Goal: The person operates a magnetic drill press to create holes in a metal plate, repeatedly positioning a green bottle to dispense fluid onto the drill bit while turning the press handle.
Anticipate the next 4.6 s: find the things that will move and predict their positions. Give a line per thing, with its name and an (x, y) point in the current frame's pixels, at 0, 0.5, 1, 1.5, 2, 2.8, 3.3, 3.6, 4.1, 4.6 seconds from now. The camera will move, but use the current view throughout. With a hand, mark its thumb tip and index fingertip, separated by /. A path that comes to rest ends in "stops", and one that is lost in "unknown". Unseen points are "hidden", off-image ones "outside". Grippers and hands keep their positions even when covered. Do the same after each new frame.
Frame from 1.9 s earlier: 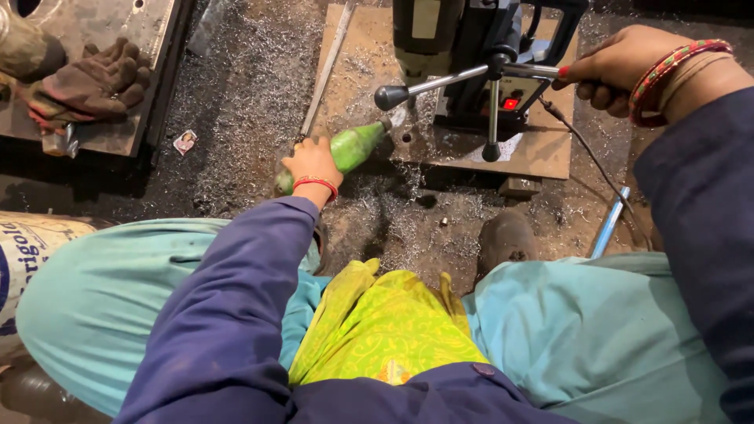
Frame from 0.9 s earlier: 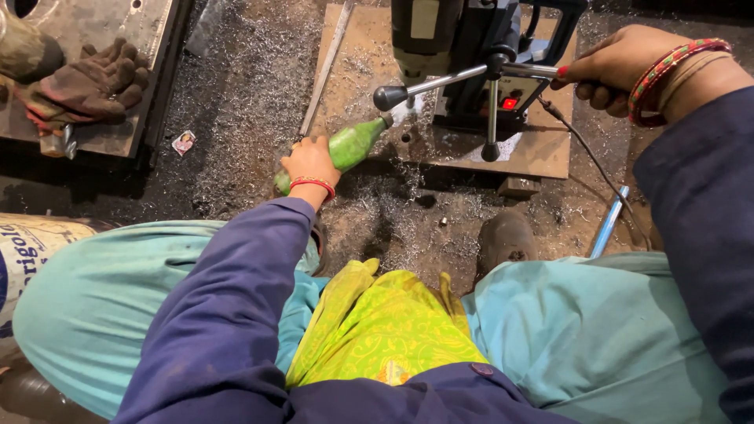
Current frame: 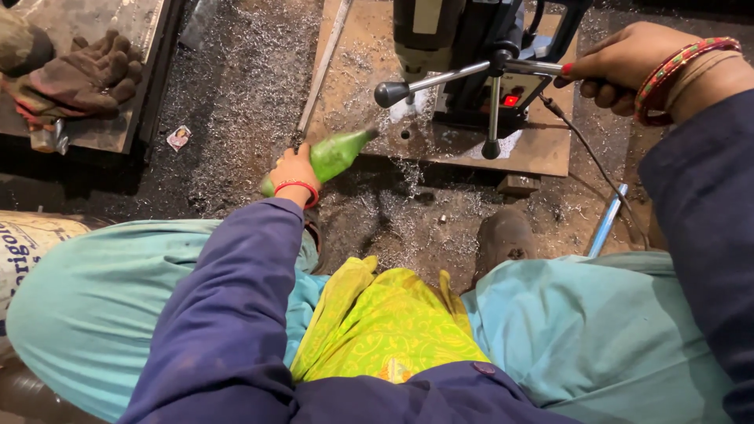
left hand: (316, 179)/(307, 147) (316, 178)/(303, 146) (344, 42)/(341, 62) (418, 91)/(403, 82) (420, 88)/(404, 80) (420, 89)/(403, 80) (420, 89)/(403, 78) (419, 87)/(403, 76) (417, 206)/(403, 186) (436, 209)/(419, 174)
right hand: (566, 69)/(574, 89) (568, 70)/(576, 90) (570, 64)/(580, 88) (571, 67)/(585, 92) (571, 62)/(588, 88) (572, 62)/(588, 86) (572, 62)/(589, 85) (571, 59)/(587, 83) (570, 58)/(584, 81) (572, 62)/(593, 85)

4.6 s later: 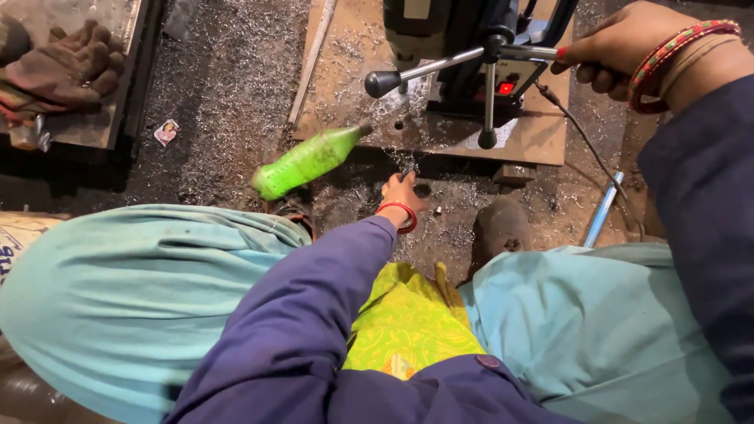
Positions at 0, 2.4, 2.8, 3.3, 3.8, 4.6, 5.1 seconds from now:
green plastic bottle: (307, 160) (307, 160) (307, 160) (320, 164) (342, 144) (370, 173) (373, 186)

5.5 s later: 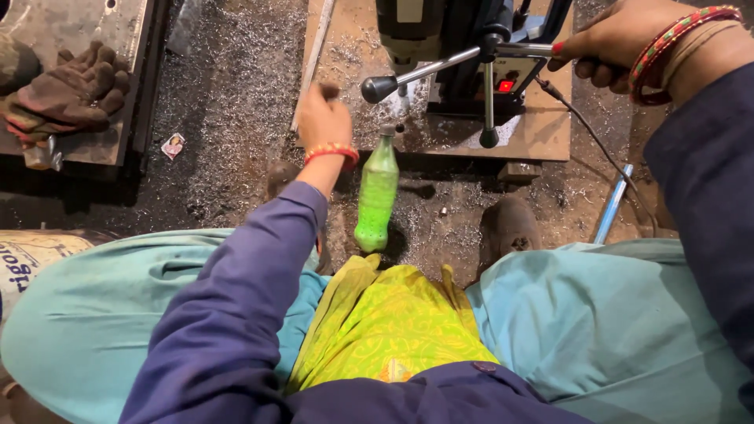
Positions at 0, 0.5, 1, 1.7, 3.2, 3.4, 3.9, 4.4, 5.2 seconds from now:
left hand: (336, 104)/(335, 95) (401, 85)/(387, 75) (400, 84)/(391, 85) (421, 84)/(406, 93) (421, 80)/(399, 101) stops
right hand: (557, 48)/(584, 79) (557, 46)/(582, 74) (554, 44)/(584, 73) (556, 45)/(579, 75) (552, 52)/(577, 74) (550, 50)/(573, 75) (551, 50)/(576, 73) (550, 47)/(577, 70) (548, 53)/(570, 67)

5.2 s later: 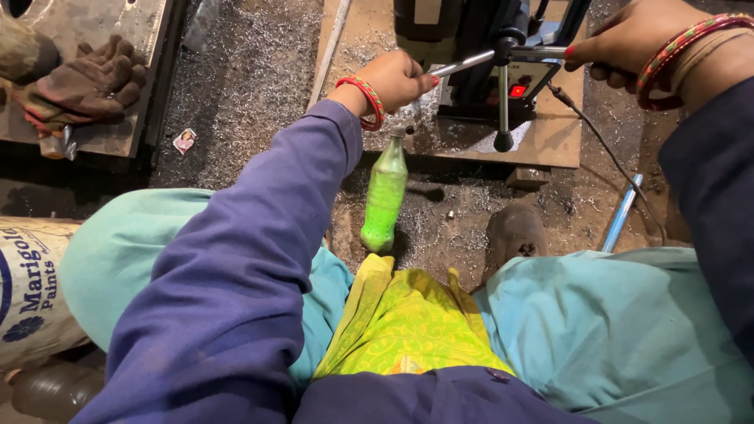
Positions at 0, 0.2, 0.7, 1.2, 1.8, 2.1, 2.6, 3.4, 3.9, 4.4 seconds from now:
right hand: (570, 53)/(592, 69) (569, 54)/(592, 68) (562, 52)/(588, 57) (586, 67)/(602, 29) (567, 58)/(593, 45) (563, 54)/(590, 37) (563, 54)/(593, 43) (564, 55)/(592, 44) (563, 55)/(593, 45) (563, 55)/(591, 39)

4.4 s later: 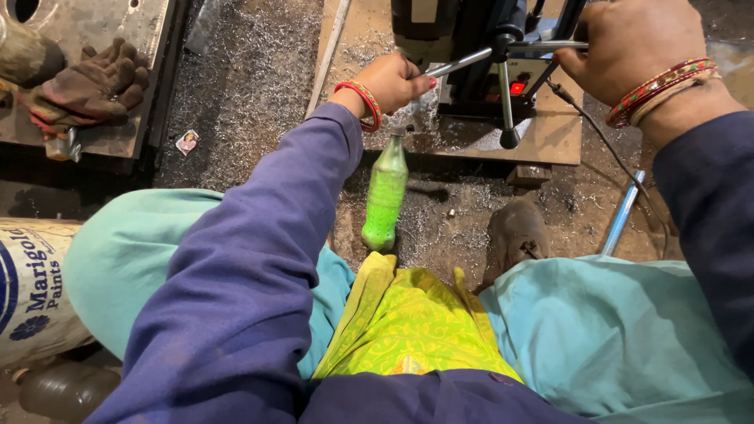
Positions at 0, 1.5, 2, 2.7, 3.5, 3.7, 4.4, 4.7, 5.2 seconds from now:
right hand: (562, 53)/(590, 36) (562, 54)/(591, 36) (562, 52)/(590, 35) (563, 50)/(591, 37) (561, 48)/(589, 34) (562, 48)/(589, 36) (563, 47)/(594, 35) (563, 46)/(591, 33) (552, 25)/(578, 25)

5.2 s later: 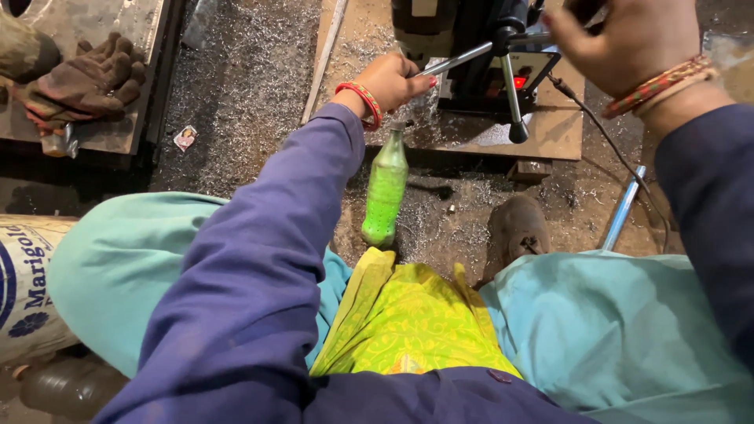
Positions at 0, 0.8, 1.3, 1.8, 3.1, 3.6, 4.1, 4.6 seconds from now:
green plastic bottle: (385, 188) (385, 188) (387, 186) (412, 181) (413, 182) (411, 186) (410, 196) (410, 196)
left hand: (434, 82)/(420, 94) (399, 155)/(354, 144) (403, 205)/(368, 191) (429, 194)/(392, 187) (426, 192)/(399, 187) (427, 205)/(391, 196) (389, 161)/(376, 175) (386, 103)/(375, 68)
right hand: (549, 22)/(574, 21) (610, 3)/(609, 33) outside/(606, 29) outside/(601, 28) outside/(604, 34) outside/(592, 27) outside/(606, 26) outside/(607, 27)

